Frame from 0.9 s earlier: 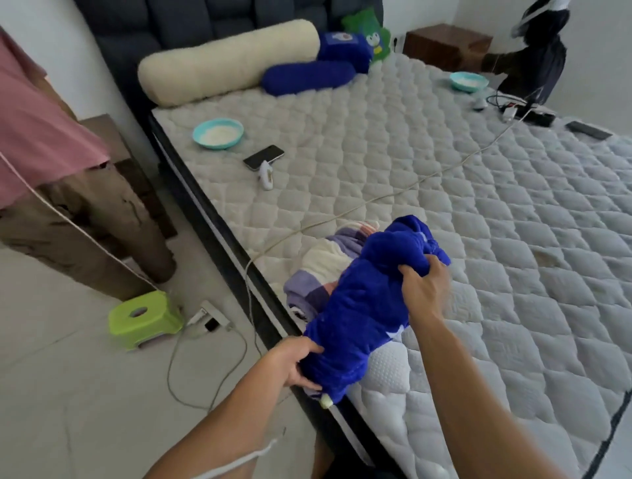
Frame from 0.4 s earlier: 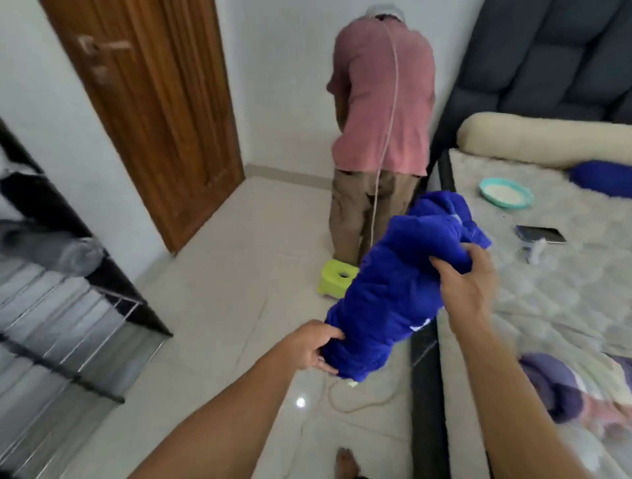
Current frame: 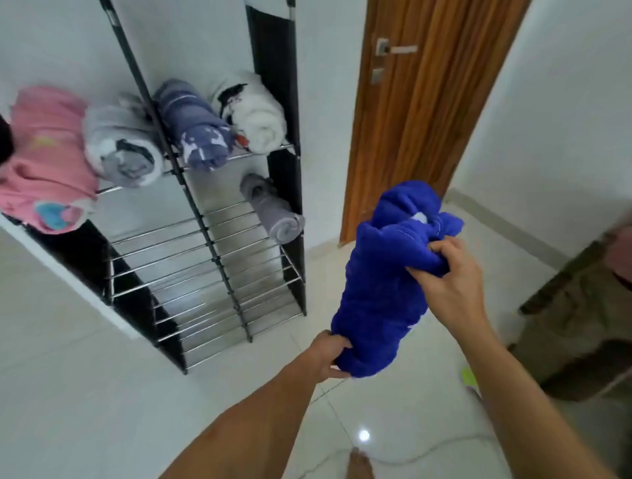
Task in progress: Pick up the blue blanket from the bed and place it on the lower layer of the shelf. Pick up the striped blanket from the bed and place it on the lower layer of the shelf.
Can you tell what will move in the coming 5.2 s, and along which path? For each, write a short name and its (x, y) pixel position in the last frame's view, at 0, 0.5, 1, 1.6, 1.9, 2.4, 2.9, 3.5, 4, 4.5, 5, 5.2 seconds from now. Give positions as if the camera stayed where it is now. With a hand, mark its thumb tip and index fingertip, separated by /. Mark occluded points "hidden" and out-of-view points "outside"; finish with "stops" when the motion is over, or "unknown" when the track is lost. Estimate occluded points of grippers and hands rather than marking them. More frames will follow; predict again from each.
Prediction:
blue rolled blanket: (387, 281) (260, 259) (237, 236) (234, 227) (233, 220) (233, 225) stops
left hand: (350, 350)/(348, 338) (270, 303)/(266, 303) (239, 252)/(237, 251) (249, 241)/(235, 235) (263, 246)/(257, 247) (374, 267)/(373, 270) outside outside outside outside outside outside/(445, 478)
right hand: (406, 268)/(416, 259) (252, 215)/(252, 208) (228, 190)/(227, 192) (248, 231)/(246, 219) (274, 242)/(272, 231) (434, 305)/(433, 296) outside unknown

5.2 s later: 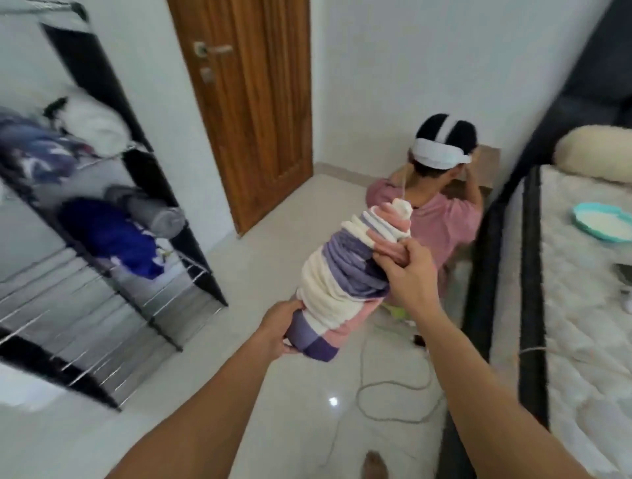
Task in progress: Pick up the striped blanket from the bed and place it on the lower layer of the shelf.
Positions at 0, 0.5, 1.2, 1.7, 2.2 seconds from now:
striped purple, cream and pink blanket: (346, 281) (44, 345) (26, 289) (39, 282) (25, 271)
left hand: (305, 303)/(306, 308) outside/(14, 402) (12, 312)/(20, 319) (43, 291)/(36, 294) (44, 282)/(23, 283)
right hand: (377, 255)/(386, 252) (49, 297)/(56, 290) (7, 261)/(25, 241) (35, 279)/(59, 256) (40, 268)/(41, 256)

